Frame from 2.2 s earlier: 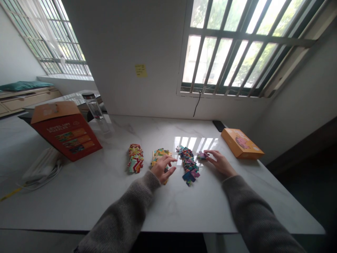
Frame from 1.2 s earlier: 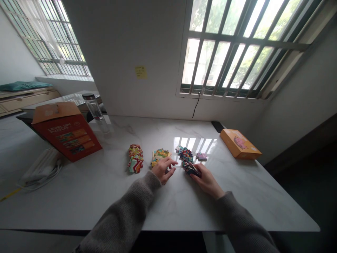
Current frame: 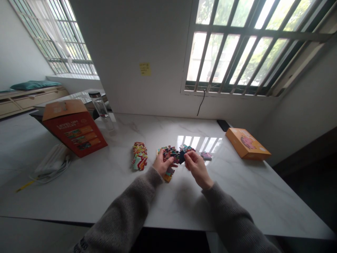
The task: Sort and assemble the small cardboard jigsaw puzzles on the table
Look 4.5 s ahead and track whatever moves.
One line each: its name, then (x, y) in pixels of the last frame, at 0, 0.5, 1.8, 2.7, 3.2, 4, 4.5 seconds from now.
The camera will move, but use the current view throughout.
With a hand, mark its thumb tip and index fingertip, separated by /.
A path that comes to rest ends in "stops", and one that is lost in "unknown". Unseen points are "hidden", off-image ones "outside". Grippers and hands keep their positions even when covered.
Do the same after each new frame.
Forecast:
dark navy puzzle piece: (181, 157) (178, 159) (204, 155) (206, 155) (206, 155) hidden hidden
purple patterned puzzle piece: hidden hidden (173, 160) (174, 163) (176, 162) (206, 155) (206, 156)
right hand: (185, 154)/(185, 159) (182, 164)/(180, 157) (204, 152)/(202, 150) (177, 164)/(178, 157) (181, 164)/(182, 161) (212, 156)/(209, 150) (208, 153)/(207, 150)

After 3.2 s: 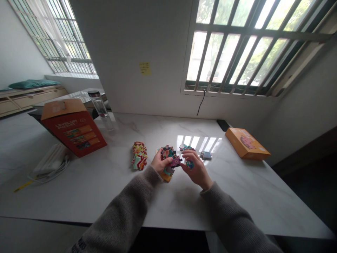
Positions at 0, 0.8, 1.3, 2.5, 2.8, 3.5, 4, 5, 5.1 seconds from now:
purple patterned puzzle piece: (176, 162) (207, 155) stops
teal and pink puzzle piece: hidden hidden (174, 154) (198, 156) (209, 171) (208, 173) (208, 173) hidden hidden
turquoise patterned puzzle piece: hidden hidden hidden hidden hidden (178, 162) (177, 161) (207, 165) (210, 170)
right hand: (181, 164)/(182, 161) (212, 156)/(209, 150) (208, 153)/(207, 150) (203, 157)/(205, 160) (211, 167)/(215, 171) (198, 166)/(196, 162) (181, 158)/(181, 149) (209, 160)/(206, 160) (213, 162)/(210, 163)

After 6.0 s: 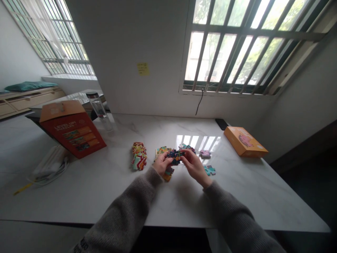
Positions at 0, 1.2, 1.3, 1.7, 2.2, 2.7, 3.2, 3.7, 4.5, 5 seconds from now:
stack of dark multicolored puzzle pieces: (174, 157) (183, 181) stops
pink-purple puzzle piece: hidden (171, 151) (173, 154) (181, 165) (184, 164) (193, 164) (210, 169) (210, 169) (210, 169) hidden
blue puzzle piece with orange stripes: hidden hidden hidden (185, 182) (185, 182) (185, 182) (185, 182) (185, 182) (187, 184) (209, 167)
left hand: (176, 157)/(174, 154) (171, 152)/(170, 155) (174, 155)/(171, 155) (180, 165)/(181, 161) (180, 171)/(180, 161) (180, 170)/(181, 159) (179, 169)/(182, 165) (189, 191)/(186, 177) (186, 192)/(187, 180) (186, 190)/(183, 176)
right hand: (180, 157)/(179, 152) (185, 177)/(180, 173) (185, 180)/(180, 176) (186, 164)/(184, 156) (192, 164)/(190, 156) (198, 172)/(197, 162) (216, 174)/(213, 168) (218, 169)/(214, 166) (193, 191)/(191, 186) (210, 173)/(211, 167)

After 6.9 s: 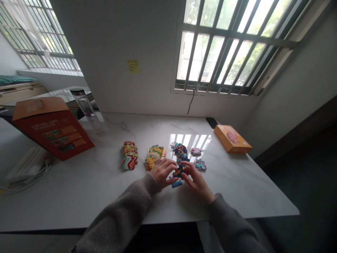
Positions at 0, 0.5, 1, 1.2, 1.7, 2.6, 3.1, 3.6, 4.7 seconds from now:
dark blue and yellow puzzle piece: (179, 171) (180, 172) (177, 175) (175, 174) (177, 169) (177, 170) (197, 151) stops
blue edge puzzle piece: (177, 183) (177, 183) (177, 183) (177, 183) (177, 183) (177, 183) (177, 183) (177, 183) (174, 173)
left hand: (178, 177)/(176, 171) (174, 175)/(175, 170) (171, 170)/(173, 166) (172, 173)/(174, 170) (173, 174)/(174, 167) (176, 177)/(173, 166) (178, 177)/(177, 165) (176, 175)/(177, 170) (171, 178)/(172, 168)
right hand: (184, 173)/(182, 164) (184, 171)/(180, 165) (183, 173)/(179, 173) (181, 176)/(177, 178) (182, 173)/(179, 166) (182, 177)/(180, 172) (201, 155)/(199, 149) (201, 153)/(198, 149) (178, 178)/(176, 173)

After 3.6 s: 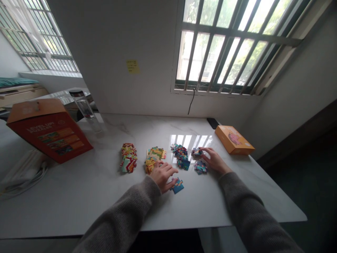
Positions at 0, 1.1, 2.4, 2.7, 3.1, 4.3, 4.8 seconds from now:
blue edge puzzle piece: (177, 186) (174, 176) (197, 152) stops
stack of teal puzzle pieces: (184, 163) (184, 163) (183, 161) (182, 159) (169, 163) (176, 171) (178, 172)
left hand: (176, 178)/(178, 173) (171, 181)/(172, 171) (171, 174)/(175, 169) (169, 170)/(172, 164) (170, 170)/(168, 157) (165, 169)/(164, 158) (167, 171)/(166, 160)
right hand: (202, 155)/(199, 151) (178, 181)/(176, 177) (183, 166)/(180, 153) (180, 162)/(179, 158) (170, 159)/(171, 156) (178, 165)/(175, 164) (175, 172)/(171, 165)

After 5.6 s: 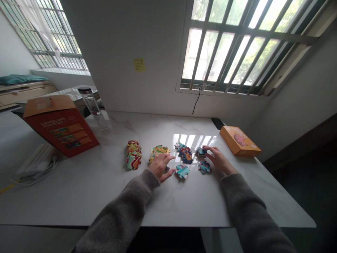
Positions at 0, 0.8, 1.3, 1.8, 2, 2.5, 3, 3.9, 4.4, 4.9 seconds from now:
teal puzzle piece: (182, 170) (182, 169) (183, 167) (179, 164) (178, 165) (205, 166) stops
teal puzzle piece: hidden hidden hidden hidden hidden (183, 169) (183, 169) (182, 170) (179, 162) (195, 162)
left hand: (173, 169)/(174, 158) (174, 170)/(176, 166) (180, 177)/(179, 161) (174, 171)/(174, 159) (174, 173)/(176, 160) (174, 170)/(177, 163) (174, 171)/(177, 164) (175, 171)/(177, 165) (175, 163)/(172, 166) (174, 165)/(175, 162)
right hand: (206, 154)/(202, 150) (181, 177)/(179, 166) (185, 162)/(186, 164) (188, 169)/(184, 160) (185, 172)/(181, 165) (213, 170)/(209, 163) (207, 174)/(198, 161) (183, 178)/(181, 165) (186, 170)/(182, 160) (199, 167)/(197, 160)

